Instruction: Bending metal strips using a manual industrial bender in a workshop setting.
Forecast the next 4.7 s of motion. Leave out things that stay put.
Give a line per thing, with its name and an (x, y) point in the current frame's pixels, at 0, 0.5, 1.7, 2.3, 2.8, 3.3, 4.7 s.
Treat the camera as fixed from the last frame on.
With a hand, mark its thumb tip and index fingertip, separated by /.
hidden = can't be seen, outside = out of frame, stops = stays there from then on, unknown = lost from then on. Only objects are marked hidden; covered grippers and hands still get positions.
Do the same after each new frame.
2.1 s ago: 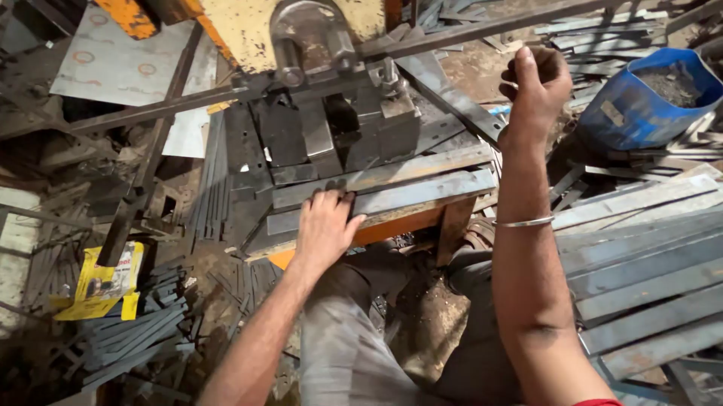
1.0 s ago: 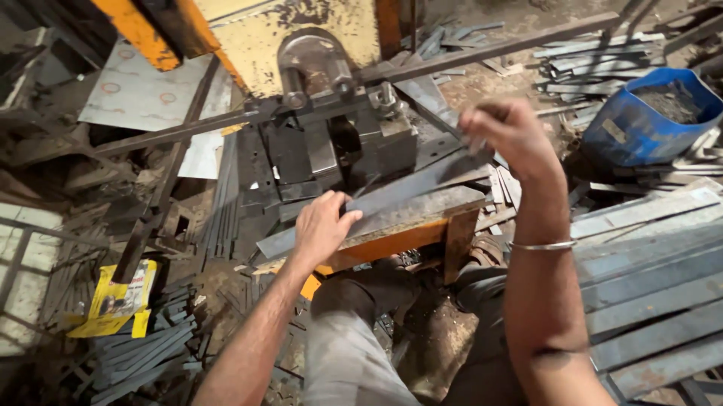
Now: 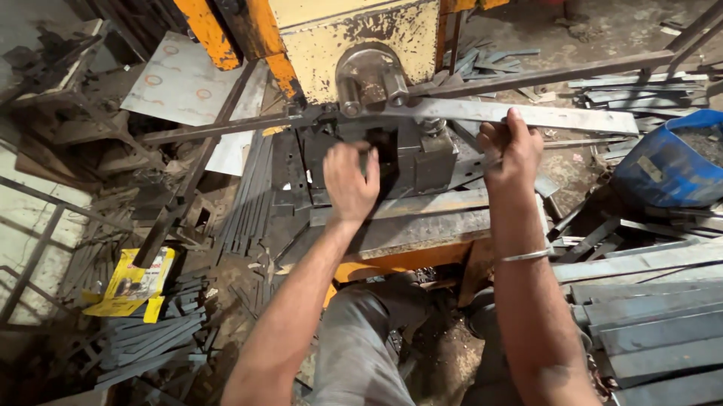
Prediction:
blue-grey flat metal strip: (497, 113) (479, 80) (451, 92) (452, 91) (454, 94) (456, 94) (477, 92)
left hand: (375, 152)/(365, 150) (356, 137)/(349, 133) (362, 141)/(341, 118) (365, 143)/(344, 118) (365, 144)/(344, 119) (365, 145)/(345, 119) (364, 140)/(342, 109)
right hand: (517, 111)/(514, 119) (487, 73)/(491, 80) (482, 87)/(484, 101) (467, 105)/(472, 84) (468, 110)/(474, 86) (467, 109)/(474, 84) (497, 95)/(497, 96)

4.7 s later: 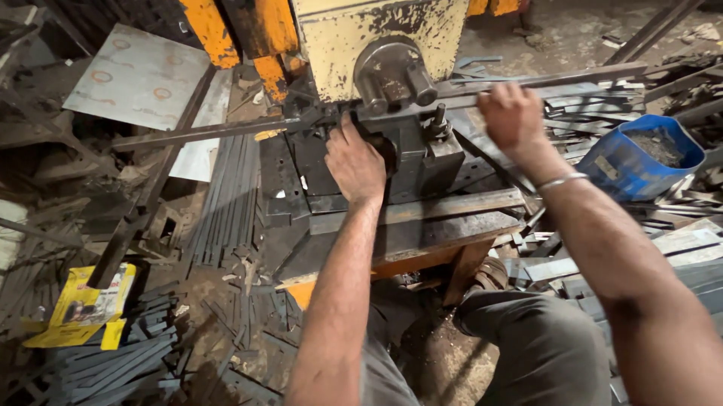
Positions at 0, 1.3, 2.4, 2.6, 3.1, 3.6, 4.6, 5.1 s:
blue-grey flat metal strip: (474, 99) (475, 87) (458, 93) (458, 92) (457, 94) (451, 93) (489, 100) (557, 161)
right hand: (489, 102)/(488, 102) (480, 86)/(487, 92) (474, 106)/(484, 81) (474, 104)/(480, 83) (470, 107)/(476, 83) (468, 106)/(475, 84) (507, 89)/(512, 90) (557, 174)/(571, 166)

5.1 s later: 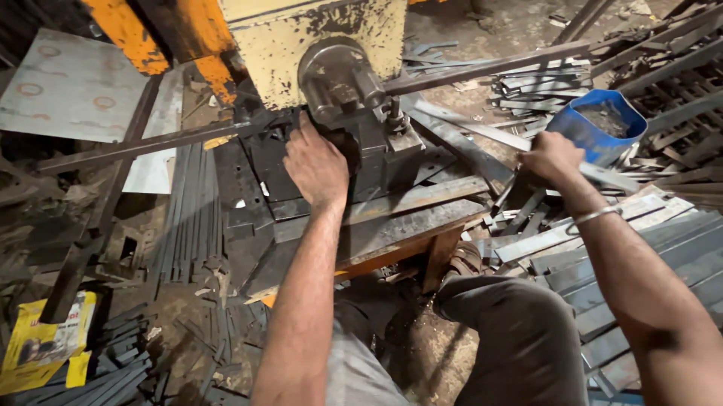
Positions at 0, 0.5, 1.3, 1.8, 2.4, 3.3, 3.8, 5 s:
blue-grey flat metal strip: (523, 145) (465, 130) (453, 147) stops
rust-stained flat metal strip: (384, 208) (384, 208) (384, 208) (381, 205) (379, 216) (423, 133) (482, 112) (422, 101)
left hand: (322, 138)/(298, 112) (321, 138)/(300, 116) (369, 208)/(361, 187) (357, 221)/(354, 201) (363, 223)/(355, 216) (399, 147)/(390, 129) (328, 149)/(322, 147) (310, 149)/(298, 135)
right hand: (525, 158)/(537, 148) (434, 134)/(456, 124) (499, 91)/(496, 92) (545, 89)/(540, 94) (548, 90)/(540, 95) (445, 118)/(438, 123) (504, 112)/(500, 105) (462, 91)/(463, 96)

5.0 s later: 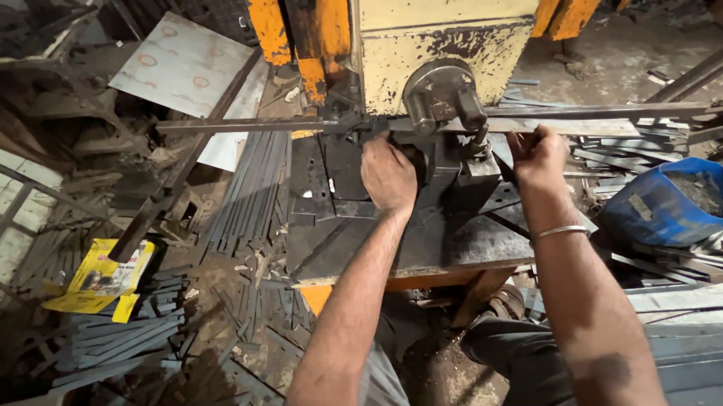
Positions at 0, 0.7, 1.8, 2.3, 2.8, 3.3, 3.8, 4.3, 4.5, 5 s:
rust-stained flat metal strip: (503, 125) (495, 116) (497, 115) (501, 115) (502, 113) (517, 111) (699, 99) (564, 112) (540, 107) (500, 107)
left hand: (393, 146)/(385, 132) (399, 151)/(385, 130) (401, 153)/(385, 125) (404, 151)/(387, 125) (403, 148)/(388, 121) (403, 147)/(385, 116) (405, 144)/(392, 119) (404, 144)/(391, 120) (405, 143)/(393, 119) (409, 145)/(387, 115)
right hand: (540, 125)/(541, 129) (525, 113)/(524, 120) (507, 129)/(516, 108) (508, 128)/(516, 108) (494, 125)/(513, 108) (524, 119)/(525, 119) (716, 89)/outside (576, 109)/(577, 115) (548, 105)/(552, 108) (504, 105)/(507, 111)

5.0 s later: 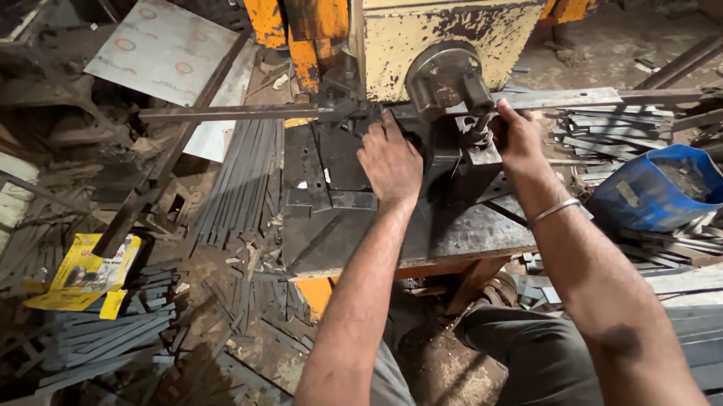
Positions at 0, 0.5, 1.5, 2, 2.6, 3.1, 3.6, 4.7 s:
rust-stained flat metal strip: (499, 103) (499, 101) (498, 103) (498, 104) (499, 106) (493, 103) (500, 98) (600, 185)
right hand: (502, 100)/(505, 105) (505, 102)/(519, 109) (502, 116)/(508, 96) (500, 119)/(509, 100) (499, 121)/(506, 98) (500, 116)/(506, 95) (482, 115)/(486, 97) (579, 200)/(606, 194)

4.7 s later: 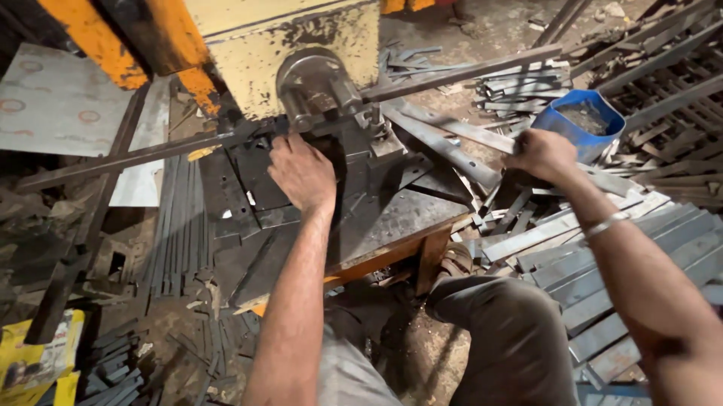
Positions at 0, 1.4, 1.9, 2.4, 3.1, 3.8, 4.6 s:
blue-grey flat metal strip: (441, 147) (505, 176) outside outside hidden hidden hidden
rust-stained flat metal strip: (514, 147) (500, 170) outside outside hidden hidden hidden
grey metal strip with punched holes: hidden (492, 177) outside outside hidden hidden hidden
pale grey flat metal strips: (554, 230) (554, 230) (554, 230) (554, 230) (554, 230) (554, 230) (556, 201)
left hand: (309, 147)/(296, 136) (312, 135)/(290, 119) unknown
right hand: (499, 165)/(522, 153) (545, 234)/(565, 225) outside outside (561, 184)/(567, 159) (513, 138)/(478, 130) (686, 335)/(658, 318)

